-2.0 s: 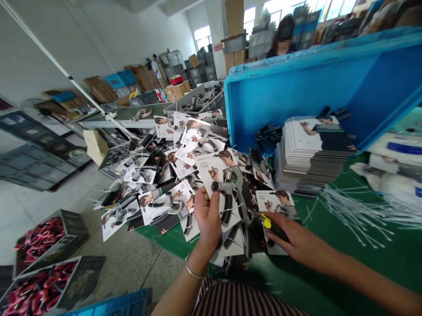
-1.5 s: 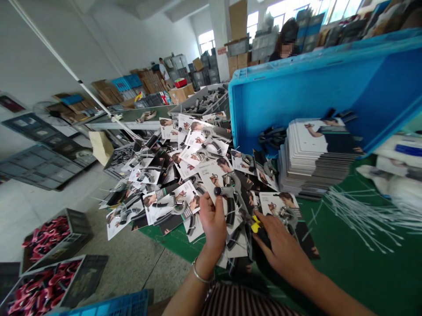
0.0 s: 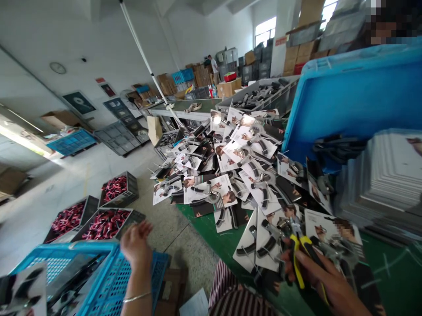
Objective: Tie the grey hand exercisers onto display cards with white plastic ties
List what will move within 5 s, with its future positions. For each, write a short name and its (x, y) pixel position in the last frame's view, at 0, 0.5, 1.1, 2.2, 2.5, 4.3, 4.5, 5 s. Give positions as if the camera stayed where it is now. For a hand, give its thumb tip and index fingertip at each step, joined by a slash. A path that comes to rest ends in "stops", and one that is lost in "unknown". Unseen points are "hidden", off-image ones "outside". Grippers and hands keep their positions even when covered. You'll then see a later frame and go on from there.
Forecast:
yellow-handled cutting pliers: (300, 247) (308, 241) (317, 235) (305, 223) (299, 219) (302, 247) (284, 246) (276, 228)
grey hand exerciser on display card: (208, 190) (207, 194) (281, 218) (285, 228) (283, 227) hidden hidden hidden
grey hand exerciser on display card: hidden hidden (206, 190) (206, 190) (206, 190) hidden (203, 196) (234, 204)
left hand: (140, 219)/(143, 223) (198, 198)/(193, 197) (269, 208)/(262, 208) (277, 219)/(267, 211) (276, 219)/(267, 211) unknown

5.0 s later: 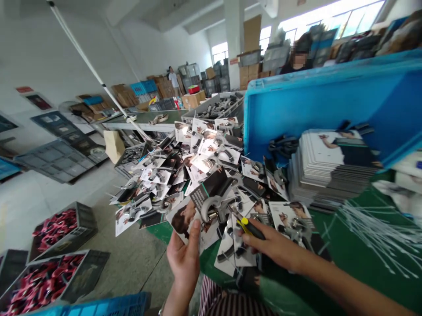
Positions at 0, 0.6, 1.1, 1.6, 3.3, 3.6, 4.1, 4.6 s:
yellow-handled cutting pliers: (245, 224) (252, 218) (270, 245) (280, 223) hidden (275, 220) stops
grey hand exerciser on display card: (206, 211) (220, 207) (227, 211) (227, 214) hidden hidden hidden hidden
grey hand exerciser on display card: (158, 213) (158, 213) (158, 213) (158, 213) (164, 208) (164, 209) (161, 212) (183, 222)
left hand: (197, 221)/(190, 210) (216, 223)/(209, 209) (216, 215)/(211, 205) (215, 220)/(208, 211) (153, 215)/(154, 216) (149, 233)/(151, 233) (149, 216)/(149, 216) unknown
right hand: (242, 235)/(239, 232) (247, 226)/(249, 232) (271, 253)/(259, 258) (282, 231)/(280, 212) unknown

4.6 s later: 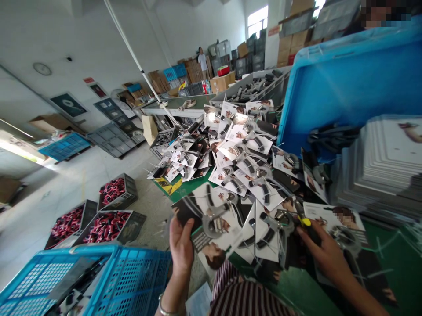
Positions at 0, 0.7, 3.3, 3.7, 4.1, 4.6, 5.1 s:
yellow-handled cutting pliers: (306, 223) (290, 244) (311, 218) (307, 223) (309, 251) (309, 256) (298, 247)
grey hand exerciser on display card: (206, 205) (261, 240) hidden hidden hidden hidden hidden
grey hand exerciser on display card: (228, 206) (228, 206) (233, 208) (236, 210) (240, 214) (284, 222) (280, 220)
right hand: (299, 230)/(297, 222) (293, 257)/(289, 231) (301, 223)/(301, 223) (301, 228)/(300, 225) (310, 258)/(292, 248) (315, 277)/(306, 272) (302, 262)/(303, 265)

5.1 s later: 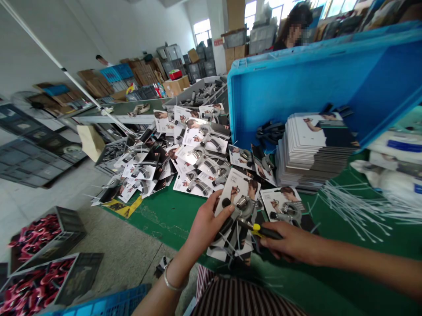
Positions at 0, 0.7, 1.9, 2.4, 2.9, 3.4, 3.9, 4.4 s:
yellow-handled cutting pliers: (256, 229) (250, 232) (240, 231) (253, 223) (257, 223) (240, 241) (245, 232) (247, 230)
grey hand exerciser on display card: (235, 211) (218, 197) (175, 201) outside hidden hidden hidden hidden
grey hand exerciser on display card: (193, 183) (193, 183) (193, 183) (193, 183) (180, 185) (193, 220) (225, 216) (222, 210)
left hand: (231, 207)/(228, 193) (205, 197)/(205, 194) (166, 207)/(166, 209) (126, 231)/(131, 233) (188, 182)/(185, 184) (199, 213)/(197, 212) (220, 213)/(210, 215) (219, 212)/(210, 214)
right hand: (260, 241)/(262, 243) (258, 243)/(249, 221) (235, 242)/(231, 243) (249, 228)/(244, 227) (253, 229)/(245, 225) (244, 255)/(241, 253) (249, 250)/(252, 250) (254, 245)/(252, 248)

